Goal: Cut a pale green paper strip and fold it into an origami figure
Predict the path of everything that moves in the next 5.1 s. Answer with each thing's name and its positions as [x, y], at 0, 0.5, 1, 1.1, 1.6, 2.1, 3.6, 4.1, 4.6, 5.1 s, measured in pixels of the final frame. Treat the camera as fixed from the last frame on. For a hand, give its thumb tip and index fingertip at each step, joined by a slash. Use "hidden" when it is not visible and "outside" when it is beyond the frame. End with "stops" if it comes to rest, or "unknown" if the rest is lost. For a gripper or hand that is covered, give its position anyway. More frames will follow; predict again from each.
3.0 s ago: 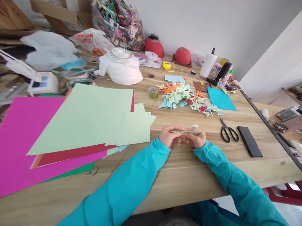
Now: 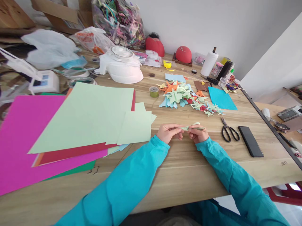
pale green origami figure: [191, 128] [191, 129] [191, 128] [191, 128] [191, 128] [189, 128] [189, 132] [187, 130] [186, 133] [188, 129]
left hand: [184, 130]/[184, 126] [183, 130]/[184, 127] [181, 130]/[184, 126] [181, 130]/[184, 126] [181, 129]/[185, 123] [186, 132]/[187, 128] [186, 135]/[184, 137] [185, 135]/[179, 137] [185, 137]/[181, 141] [186, 130]/[183, 134]
right hand: [188, 130]/[189, 128] [187, 130]/[188, 128] [188, 130]/[188, 127] [188, 130]/[188, 127] [187, 130]/[188, 128] [186, 131]/[185, 128] [185, 136]/[185, 131] [188, 132]/[188, 130] [183, 139]/[188, 117] [186, 132]/[186, 120]

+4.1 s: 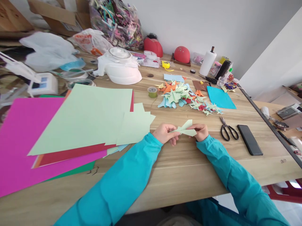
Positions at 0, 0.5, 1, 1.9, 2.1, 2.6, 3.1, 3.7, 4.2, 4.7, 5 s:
pale green origami figure: [185, 129] [185, 132] [187, 129] [185, 141] [185, 141] [185, 142] [186, 142] [187, 143] [188, 141] [190, 141] [191, 141]
left hand: [184, 134]/[178, 137] [184, 137]/[180, 140] [185, 130]/[182, 133] [187, 133]/[180, 139] [188, 134]/[181, 139] [188, 134]/[180, 140] [189, 135]/[181, 140] [188, 135]/[182, 138] [183, 135]/[183, 131] [184, 136]/[182, 134] [183, 136]/[182, 134]
right hand: [186, 132]/[187, 130] [182, 138]/[186, 117] [185, 131]/[185, 119] [182, 142]/[182, 139] [182, 141]/[180, 139] [180, 143]/[183, 141] [182, 141]/[183, 141] [182, 142]/[182, 142] [184, 140]/[183, 141] stops

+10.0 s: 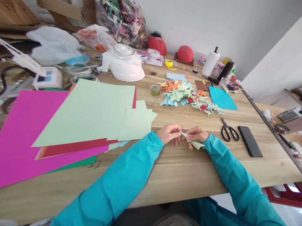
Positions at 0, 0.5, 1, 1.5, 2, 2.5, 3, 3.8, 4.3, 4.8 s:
left hand: [185, 134]/[181, 135] [184, 134]/[181, 135] [186, 134]/[182, 138] [185, 133]/[181, 137] [185, 132]/[180, 137] [188, 136]/[182, 141] stops

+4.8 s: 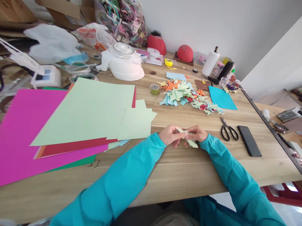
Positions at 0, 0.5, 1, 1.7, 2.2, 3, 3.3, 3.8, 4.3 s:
pale green origami figure: [188, 137] [187, 134] [186, 136] [186, 127] [188, 129] [188, 132] [186, 130] stops
left hand: [189, 134]/[182, 139] [187, 132]/[180, 139] [188, 134]/[180, 140] [186, 127]/[184, 131] [187, 136]/[185, 135] [187, 139]/[185, 138] [186, 136]/[182, 135] [187, 136]/[181, 135] [188, 137]/[182, 137]
right hand: [185, 138]/[183, 138] [186, 135]/[185, 136] [185, 137]/[184, 139] [186, 132]/[184, 127] [185, 137]/[183, 133] [186, 140]/[183, 133] [187, 134]/[183, 133] [182, 134]/[183, 130] [183, 133]/[183, 132]

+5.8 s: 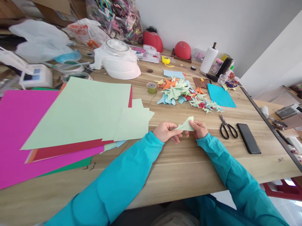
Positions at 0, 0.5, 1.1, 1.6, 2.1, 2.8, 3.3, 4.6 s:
pale green origami figure: [185, 126] [188, 127] [185, 127] [187, 122] [189, 124] [192, 122] [190, 124] [174, 126]
left hand: [186, 133]/[181, 134] [186, 134]/[179, 137] [183, 131]/[177, 133] [179, 122]/[177, 127] [184, 128]/[181, 134] [180, 121]/[180, 128] [187, 134]/[187, 122] [183, 130]/[180, 128]
right hand: [189, 123]/[185, 128] [182, 133]/[182, 132] [189, 123]/[184, 131] [193, 120]/[188, 125] [184, 130]/[185, 121] [187, 125]/[188, 120] [186, 126]/[186, 120] [184, 128]/[185, 127]

